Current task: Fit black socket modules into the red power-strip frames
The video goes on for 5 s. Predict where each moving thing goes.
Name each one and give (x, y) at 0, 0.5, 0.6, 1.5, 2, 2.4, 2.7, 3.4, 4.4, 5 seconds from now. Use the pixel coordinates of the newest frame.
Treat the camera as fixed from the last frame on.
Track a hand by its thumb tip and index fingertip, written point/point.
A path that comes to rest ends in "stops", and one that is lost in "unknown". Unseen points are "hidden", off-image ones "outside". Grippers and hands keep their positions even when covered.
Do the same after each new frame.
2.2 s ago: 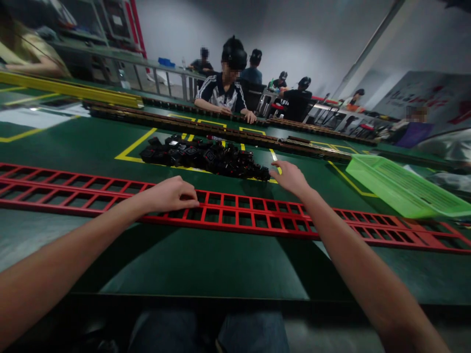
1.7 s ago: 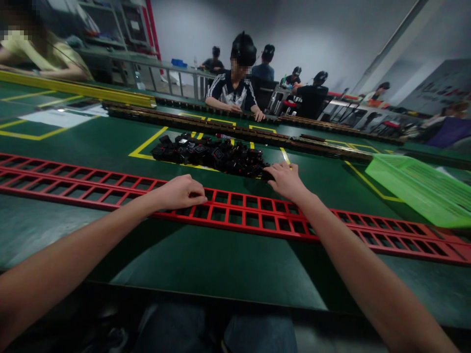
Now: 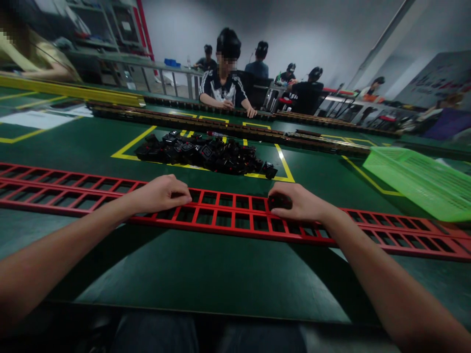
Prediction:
black socket module: (271, 173) (271, 173) (271, 173) (283, 190) (294, 186) (293, 201) (293, 201) (290, 206) (288, 206) (287, 205)
right hand: (272, 210)/(270, 200) (276, 187)/(270, 177) (279, 185)/(272, 177) (277, 195)/(280, 186) (291, 191)/(287, 187) (289, 209)/(283, 202) (290, 212)/(283, 202) (288, 200)/(284, 197) (281, 202)/(278, 198) (274, 210)/(270, 207)

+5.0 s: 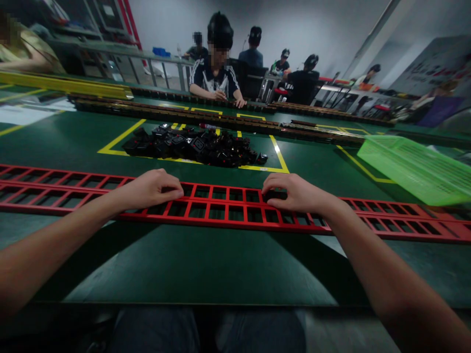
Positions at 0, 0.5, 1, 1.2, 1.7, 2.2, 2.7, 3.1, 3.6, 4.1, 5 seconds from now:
black socket module: hidden hidden (262, 160) (265, 161) (282, 177) (284, 186) (273, 210) (272, 210) (272, 214) stops
black socket module: hidden hidden hidden hidden hidden hidden hidden hidden hidden (249, 157) (302, 210)
left hand: (182, 192)/(178, 199) (184, 193)/(181, 199) (191, 190)/(182, 194) (225, 205)/(224, 195) (253, 237)/(266, 201) unknown
right hand: (267, 201)/(264, 198) (266, 202)/(264, 199) (268, 166)/(260, 158) (268, 164)/(260, 160) (279, 177)/(281, 174) (275, 194)/(281, 183) (263, 226)/(272, 208) (261, 228)/(266, 207) (271, 195)/(279, 193) (260, 165)/(253, 159) (288, 211)/(298, 206)

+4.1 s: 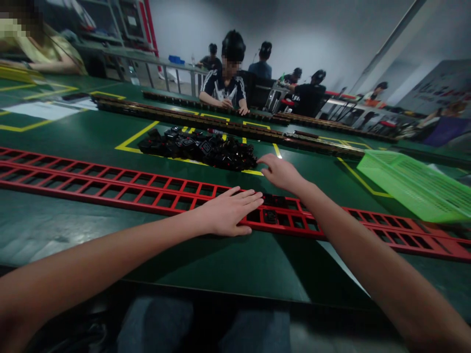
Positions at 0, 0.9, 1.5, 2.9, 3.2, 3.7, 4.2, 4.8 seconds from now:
black socket module: (252, 163) (298, 213) (283, 217) stops
black socket module: hidden hidden hidden hidden hidden hidden (209, 154) (231, 175)
right hand: (262, 170)/(256, 164) (284, 213)/(295, 210) (271, 205)/(284, 208) (276, 151)/(274, 175) (249, 179)/(255, 188) (255, 172)/(252, 187) (251, 176)/(252, 189) (250, 181)/(248, 183)

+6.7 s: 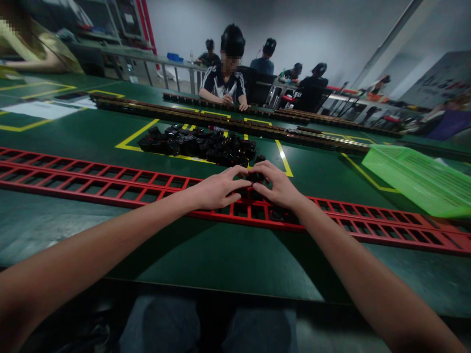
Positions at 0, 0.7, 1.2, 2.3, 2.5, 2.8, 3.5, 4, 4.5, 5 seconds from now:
black socket module: (252, 179) (259, 191) (261, 191) (262, 189) (262, 189) (262, 189) hidden hidden hidden hidden
black socket module: hidden hidden hidden (212, 160) (213, 161) (224, 166) (234, 178) (238, 185) (240, 185) (241, 186)
left hand: (240, 194)/(252, 186) (233, 183)/(234, 176) (233, 182)/(233, 175) (214, 169)/(213, 151) (215, 166)/(217, 162) (225, 170)/(228, 164) (232, 187)/(242, 171) (229, 187)/(239, 179) (232, 191)/(236, 179) (230, 188)/(235, 179)
right hand: (255, 185)/(249, 174) (258, 196)/(250, 190) (256, 188)/(254, 189) (254, 190)/(256, 191) (254, 190)/(256, 191) (253, 189)/(256, 192) (253, 189)/(247, 186) (253, 189)/(246, 191) (252, 190)/(243, 184) (250, 192)/(244, 186)

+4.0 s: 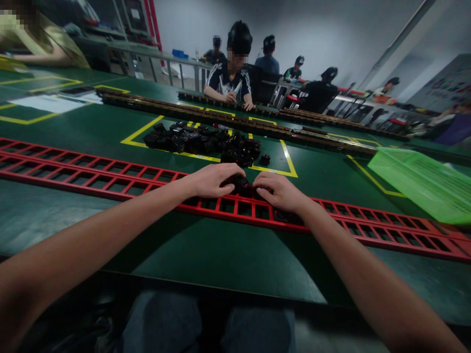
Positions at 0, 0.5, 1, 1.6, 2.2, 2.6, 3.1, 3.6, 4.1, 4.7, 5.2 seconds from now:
left hand: (233, 186)/(244, 178) (237, 191)/(241, 178) (235, 187)/(240, 178) (235, 188)/(234, 188) (235, 188)/(237, 187) (237, 185)/(236, 183) (237, 189)/(241, 183) (236, 188)/(243, 182) (237, 189)/(241, 188) (231, 186)/(239, 194) (231, 186)/(239, 195)

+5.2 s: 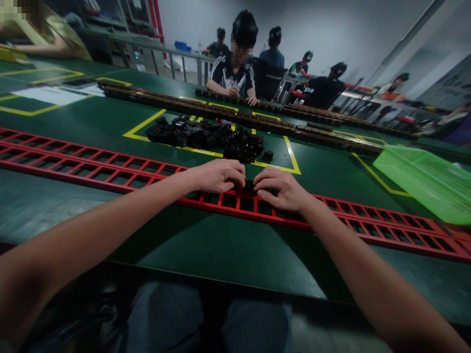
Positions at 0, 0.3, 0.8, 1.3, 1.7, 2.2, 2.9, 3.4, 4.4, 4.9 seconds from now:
black socket module: hidden hidden hidden (229, 157) (229, 157) (238, 175) (236, 179) stops
left hand: (234, 182)/(242, 191) (233, 182)/(243, 192) (232, 166)/(241, 162) (227, 164)/(233, 154) (227, 166)/(232, 164) (239, 178)/(243, 171) (230, 187)/(241, 179) (233, 188)/(242, 177) (237, 187)/(244, 180) (236, 189)/(244, 181)
right hand: (259, 192)/(254, 195) (258, 194)/(255, 198) (259, 182)/(254, 184) stops

